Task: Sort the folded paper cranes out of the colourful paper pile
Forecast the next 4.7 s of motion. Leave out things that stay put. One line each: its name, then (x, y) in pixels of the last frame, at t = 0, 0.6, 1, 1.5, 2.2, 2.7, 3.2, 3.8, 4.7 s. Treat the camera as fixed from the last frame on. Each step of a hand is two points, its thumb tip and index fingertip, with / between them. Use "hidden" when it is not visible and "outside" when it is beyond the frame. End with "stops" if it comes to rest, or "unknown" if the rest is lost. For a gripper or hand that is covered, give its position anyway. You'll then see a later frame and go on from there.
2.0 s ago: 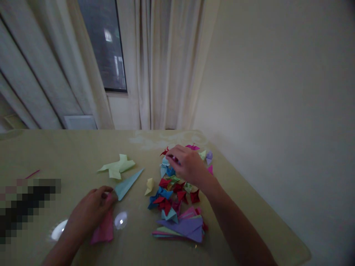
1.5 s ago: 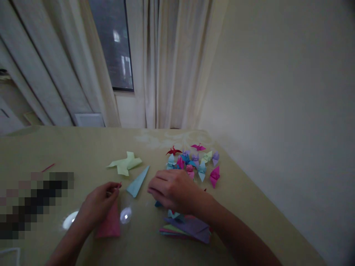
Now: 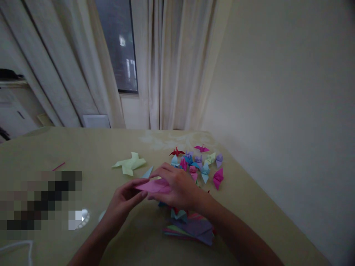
light blue paper airplane: (148, 173) (140, 183) (141, 186) (146, 182) (207, 230) outside (225, 261) outside outside
pink paper airplane: (155, 186) (164, 172) (186, 177) (191, 223) (193, 233) stops
pale green paper pinwheel: (130, 163) (130, 163) (130, 163) (130, 163) (130, 163) (130, 163) (137, 167) (141, 173) (138, 171)
left hand: (147, 191)/(147, 181) (146, 185)/(145, 179) (138, 186)/(143, 185) (149, 186)/(145, 200) (159, 197)/(167, 188) (150, 189)/(159, 178) (136, 180)/(135, 177) (132, 181)/(130, 174) (132, 177)/(134, 175)
right hand: (148, 197)/(149, 180) (160, 175)/(161, 172) (184, 171)/(191, 176) (197, 218)/(199, 214) (214, 233)/(210, 231) (219, 235)/(218, 237) (220, 235)/(218, 235) outside/(184, 257) outside

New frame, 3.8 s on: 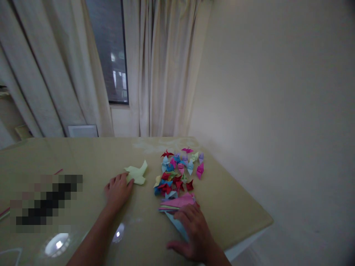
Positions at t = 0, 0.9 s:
light blue paper airplane: (177, 225) (163, 263)
right hand: (170, 238)/(175, 219) (176, 262)/(170, 261)

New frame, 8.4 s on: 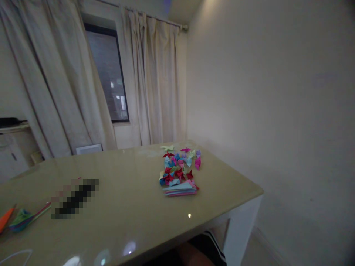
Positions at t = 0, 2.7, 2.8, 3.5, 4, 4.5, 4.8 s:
light blue paper airplane: (181, 187) (181, 187) (181, 187) (181, 187) (185, 186) (188, 190) (189, 197)
stack of paper airplanes: (181, 191) (181, 191) (181, 191) (181, 191) (186, 190) (189, 193) (189, 201)

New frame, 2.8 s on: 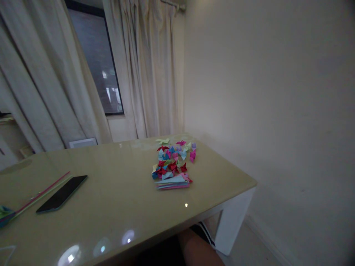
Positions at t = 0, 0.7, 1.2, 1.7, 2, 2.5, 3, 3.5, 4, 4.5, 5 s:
light blue paper airplane: (174, 179) (174, 179) (179, 181) (181, 185) (182, 192) (164, 128) (157, 120) (162, 125) (163, 127) (168, 134) (168, 134)
stack of paper airplanes: (174, 183) (174, 183) (180, 185) (183, 188) (183, 197) (164, 129) (160, 122) (164, 127) (164, 128) (162, 126) (165, 128)
pink paper airplane: hidden hidden hidden hidden hidden hidden (164, 118) (166, 125) (165, 132) stops
pale green paper airplane: hidden hidden hidden hidden hidden hidden hidden hidden hidden (167, 127) (163, 140)

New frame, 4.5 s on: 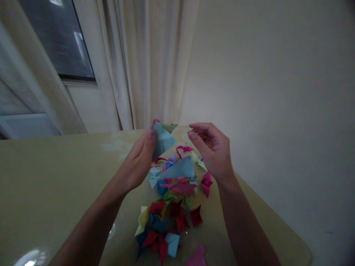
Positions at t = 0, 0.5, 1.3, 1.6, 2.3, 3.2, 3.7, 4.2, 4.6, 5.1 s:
stack of paper airplanes: (163, 137) (171, 142) (185, 149) hidden hidden hidden hidden hidden hidden hidden
red paper airplane: hidden hidden hidden hidden hidden (183, 182) (171, 184) (170, 149) (119, 173) (137, 199)
pale green paper airplane: (169, 128) (160, 155) (140, 217) stops
bunch of colourful origami: (171, 205) (171, 205) (171, 205) (171, 205) (181, 188) (175, 201) (175, 204) (185, 164) (169, 188) (162, 232)
magenta paper crane: (185, 149) (185, 149) (185, 149) (185, 149) (177, 150) (164, 152) stops
right hand: (188, 135)/(189, 127) (175, 144)/(179, 126) (191, 133)/(189, 127) (199, 128)/(199, 126) (173, 160)/(173, 159) (187, 145)/(191, 140) (181, 183)/(181, 179) (191, 144)/(187, 132) (182, 166)/(185, 142) (219, 235)/(213, 212)

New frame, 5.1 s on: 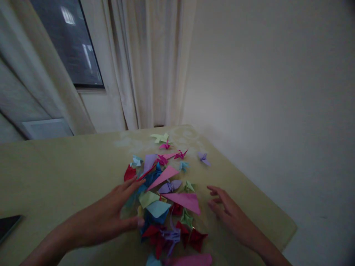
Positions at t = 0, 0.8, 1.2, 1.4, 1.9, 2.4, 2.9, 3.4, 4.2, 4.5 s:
pale green paper pinwheel: (161, 137) (161, 137) (161, 137) (161, 137) (161, 137) (161, 137) (161, 137) (161, 137) (161, 137) (152, 143)
red paper airplane: (145, 174) hidden hidden hidden (144, 168) hidden hidden hidden (144, 210) (144, 210)
pink paper airplane: (185, 201) (181, 162) (181, 163) hidden hidden hidden hidden hidden hidden hidden
bunch of colourful origami: (165, 197) (168, 165) (168, 166) (165, 174) (160, 149) (166, 175) (164, 152) (163, 150) (158, 179) (161, 182)
left hand: (139, 221)/(147, 180) (162, 166)/(159, 143) (158, 174)/(150, 153) (172, 176)/(167, 152) (154, 150)/(154, 136) (162, 199)/(167, 162) (168, 159)/(168, 144) (169, 164)/(165, 131) (154, 191)/(161, 166) (158, 206)/(167, 164)
right hand: (209, 200)/(206, 188) (194, 155)/(191, 144) (184, 152)/(182, 151) (162, 152)/(160, 154) (170, 137)/(171, 128) (166, 157)/(168, 158) (169, 137)/(162, 142) (158, 161)/(161, 131) (163, 134)/(167, 131) (149, 141)/(151, 145)

